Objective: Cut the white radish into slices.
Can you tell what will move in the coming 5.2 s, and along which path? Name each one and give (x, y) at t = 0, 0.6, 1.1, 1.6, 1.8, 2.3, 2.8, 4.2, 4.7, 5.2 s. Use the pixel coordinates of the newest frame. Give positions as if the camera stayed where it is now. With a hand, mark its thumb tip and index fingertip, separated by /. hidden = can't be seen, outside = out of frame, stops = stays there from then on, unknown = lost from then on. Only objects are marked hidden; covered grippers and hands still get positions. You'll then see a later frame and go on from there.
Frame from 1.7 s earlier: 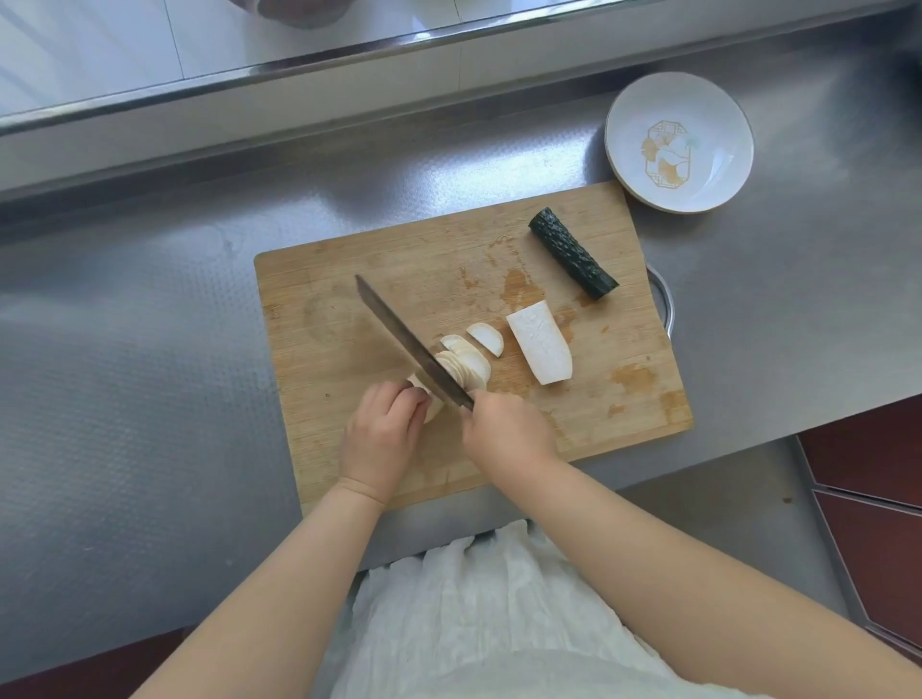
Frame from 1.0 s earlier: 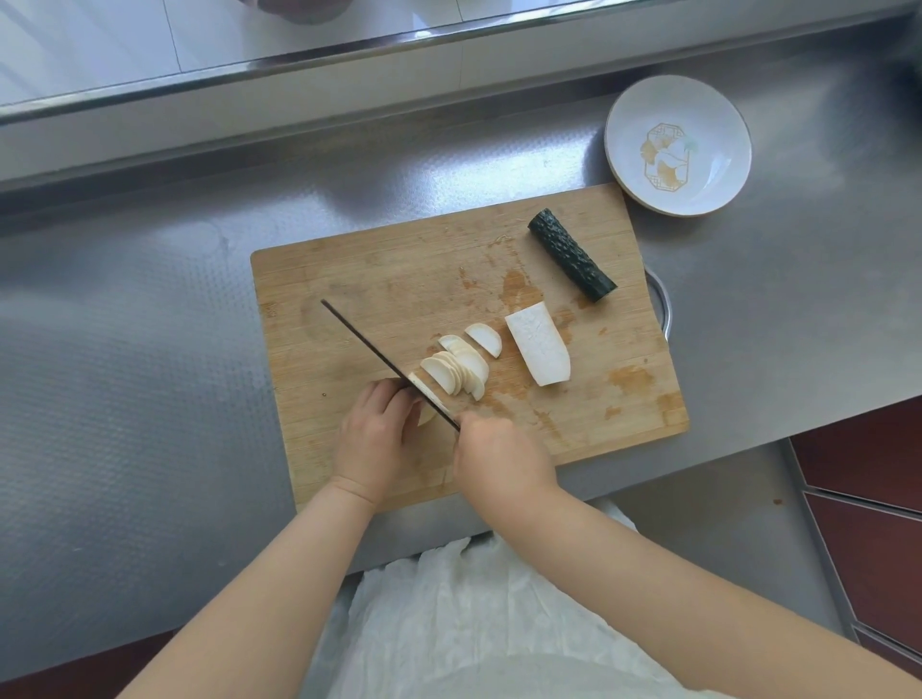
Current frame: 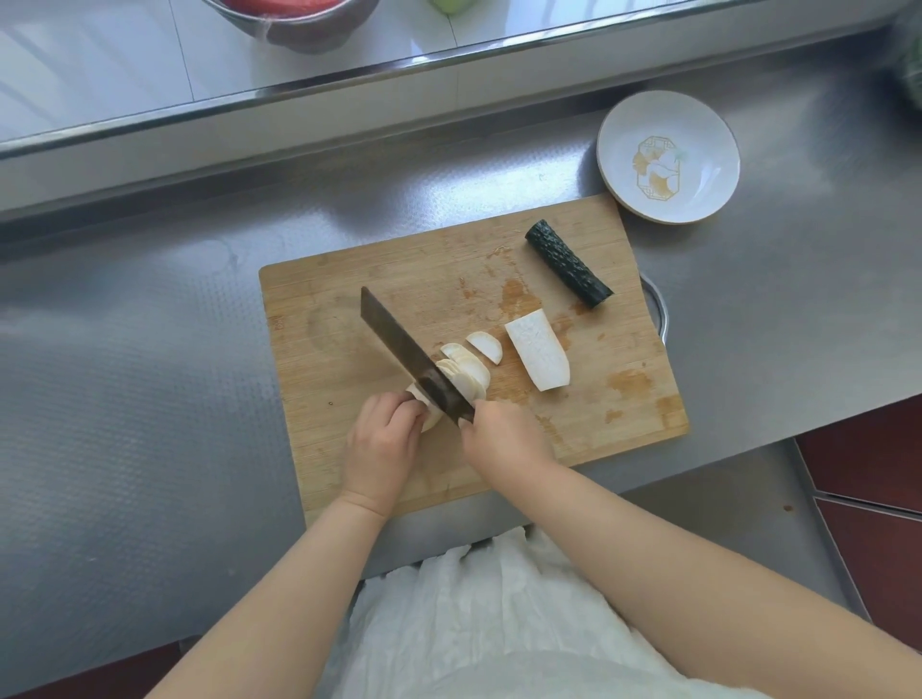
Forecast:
cleaver with wooden handle: (416, 356) (400, 386) (393, 375) (396, 368) (423, 359) (397, 387) (390, 379) (395, 388) (396, 380) (409, 380)
right hand: (467, 413)/(469, 422) (475, 445)/(461, 436) (475, 445)/(464, 444) (467, 435)/(461, 434) (466, 417)/(474, 429) (474, 447)/(467, 446) (468, 448)/(461, 446) (471, 461)/(463, 460) (466, 446)/(460, 445) (470, 442)/(468, 450)

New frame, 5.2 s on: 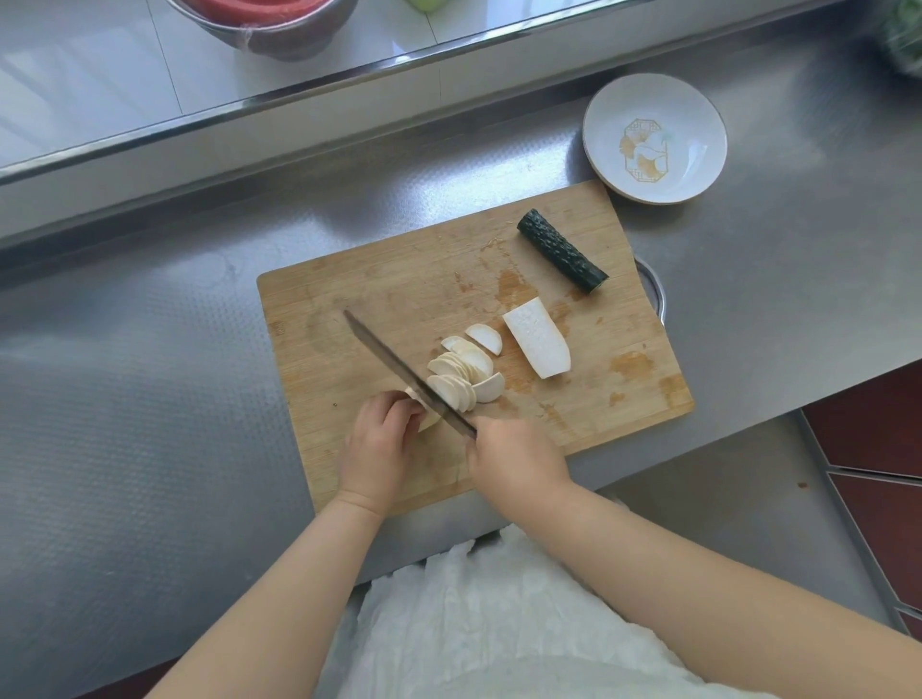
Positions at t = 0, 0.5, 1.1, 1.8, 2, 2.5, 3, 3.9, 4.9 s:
cleaver with wooden handle: (411, 375) (394, 382) (398, 374) (445, 359) (430, 374) (424, 381) (415, 374) (424, 376) (421, 364)
short white radish piece: (422, 411) (421, 412) (421, 409) (444, 398) stops
left hand: (417, 415)/(413, 414) (415, 411)/(410, 413) (416, 410)/(410, 411) (454, 418)/(438, 407) (439, 405)/(438, 403) (437, 404)/(434, 401) (431, 401)/(434, 397) (435, 404)/(435, 401) (434, 405)/(435, 406)
right hand: (475, 433)/(474, 440) (478, 443)/(468, 445) (469, 437)/(465, 440) (498, 409)/(505, 417) (503, 418)/(503, 422) (508, 423)/(498, 423) (504, 421)/(495, 426) (503, 420)/(504, 429) (487, 418)/(489, 425)

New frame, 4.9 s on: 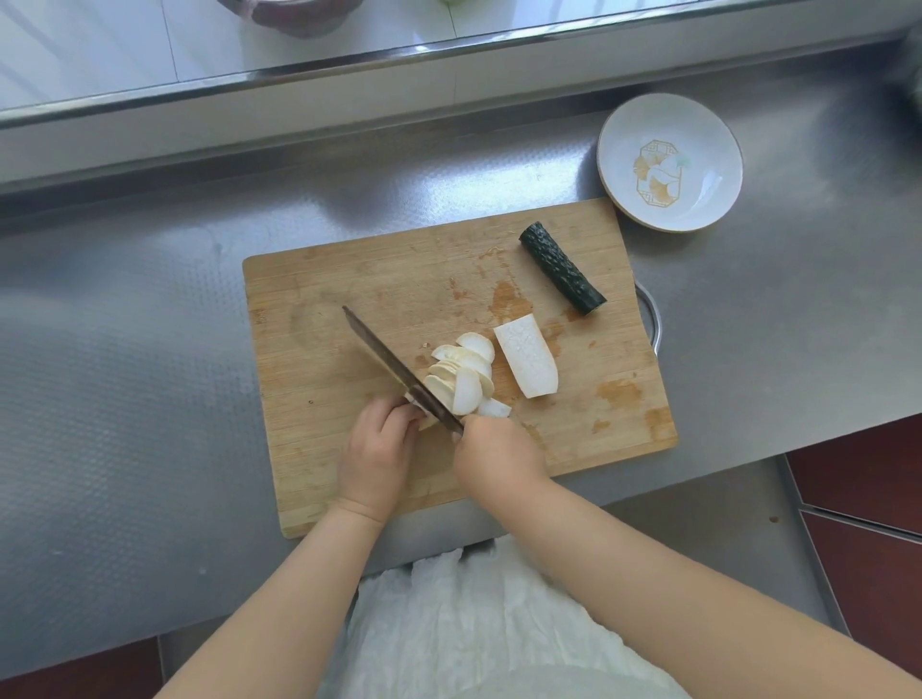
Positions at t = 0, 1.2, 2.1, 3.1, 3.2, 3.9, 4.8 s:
cleaver with wooden handle: (403, 370) (386, 383) (397, 383) (379, 371) (383, 369) (420, 353) (401, 389)
right hand: (466, 434)/(467, 440) (470, 449)/(462, 451) (463, 441)/(464, 446) (448, 435)/(447, 436) (448, 434)/(449, 437) (458, 419)/(466, 437) (459, 456)/(462, 466)

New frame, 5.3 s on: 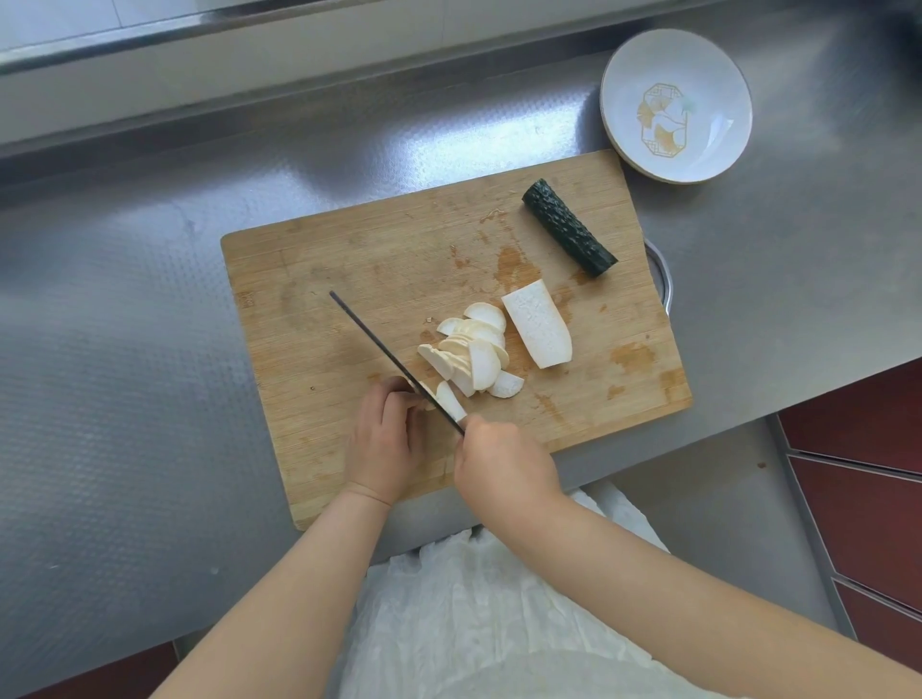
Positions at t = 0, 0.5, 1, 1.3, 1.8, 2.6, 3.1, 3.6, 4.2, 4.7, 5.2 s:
cleaver with wooden handle: (399, 365) (411, 349) (424, 356) (421, 360) (414, 362) (422, 354) (422, 355) (423, 351) (447, 356) (470, 344) (451, 366)
short white radish piece: (422, 395) (422, 396) (423, 396) (425, 396) (424, 398) (421, 394) (423, 394) (422, 393) (414, 403) (412, 407) (385, 416)
left hand: (410, 406)/(415, 398) (412, 405)/(415, 401) (415, 402)/(416, 393) (415, 402)/(413, 396) (416, 404)/(414, 398) (425, 413)/(403, 394) (416, 411)/(406, 392) (411, 409)/(407, 391) (416, 417)/(401, 392) (424, 410)/(417, 404) (393, 423)/(392, 409)
right hand: (470, 432)/(470, 434) (457, 416)/(463, 423) (473, 421)/(487, 446) (473, 424)/(486, 444) (469, 423)/(481, 441) (474, 413)/(489, 432) (477, 410)/(489, 429) (478, 406)/(493, 425) (480, 422)/(495, 437) (498, 417)/(515, 436) (493, 434)/(504, 453)

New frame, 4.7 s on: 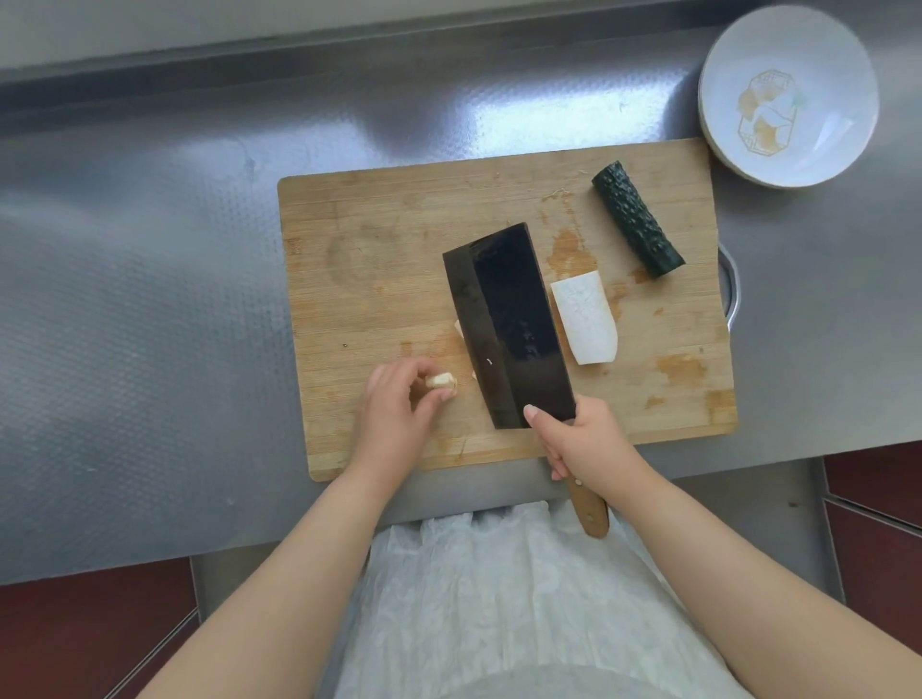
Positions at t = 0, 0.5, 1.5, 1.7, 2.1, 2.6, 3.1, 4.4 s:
cleaver with wooden handle: (510, 329) (487, 348) (449, 355) (453, 363) (445, 382) (462, 372) (464, 372) (507, 344)
short white radish piece: (441, 382) (412, 387) (448, 390) (449, 387) (452, 385) (453, 382) (451, 383) (449, 398)
left hand: (452, 388)/(446, 380) (419, 395)/(420, 381) (440, 381)/(442, 384) (442, 382)/(448, 390) (446, 380)/(448, 385) (447, 376)/(451, 384) (449, 377)/(455, 390) (441, 404)/(441, 395)
right hand: (527, 408)/(541, 431) (518, 424)/(526, 446) (501, 416)/(514, 435) (509, 426)/(518, 446) (520, 451)/(507, 443) (521, 442)/(518, 449) (521, 442)/(526, 458) (537, 415)/(539, 428)

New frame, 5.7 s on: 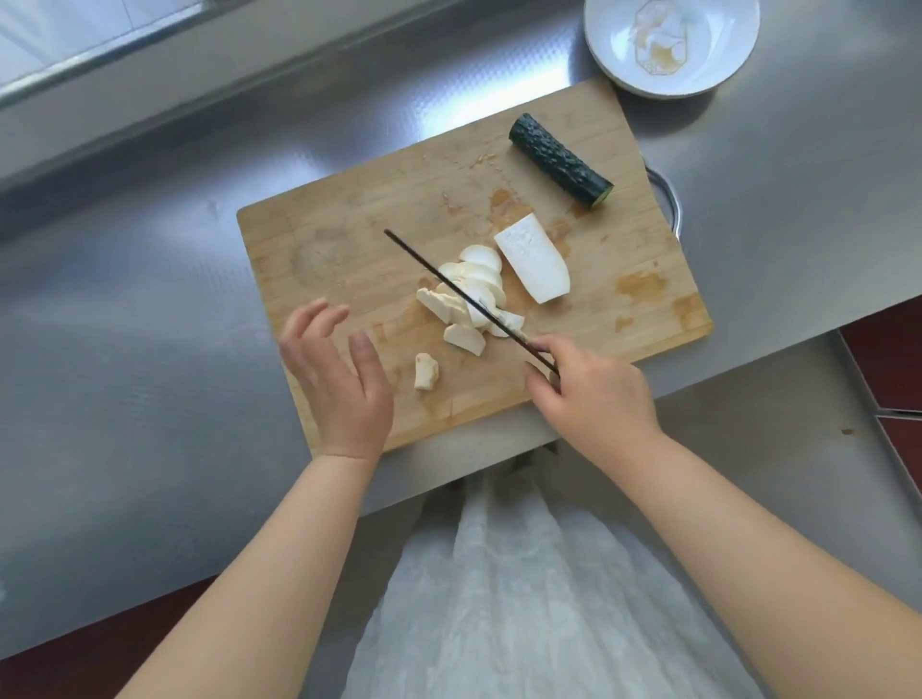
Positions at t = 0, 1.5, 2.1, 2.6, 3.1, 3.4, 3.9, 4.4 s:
cleaver with wooden handle: (473, 303) (458, 382) (466, 375) (515, 428) (488, 431) (486, 431) (483, 423) (477, 417)
left hand: (358, 330)/(347, 308) (498, 335)/(484, 339) (296, 259)/(312, 253) (427, 408)/(423, 360) stops
right hand: (529, 368)/(535, 352) (532, 434)/(541, 412) (520, 443)/(526, 431) (517, 494)/(529, 523) (495, 498)/(506, 522) (495, 495)/(505, 519) (489, 486)/(497, 506) (477, 481)/(485, 504)

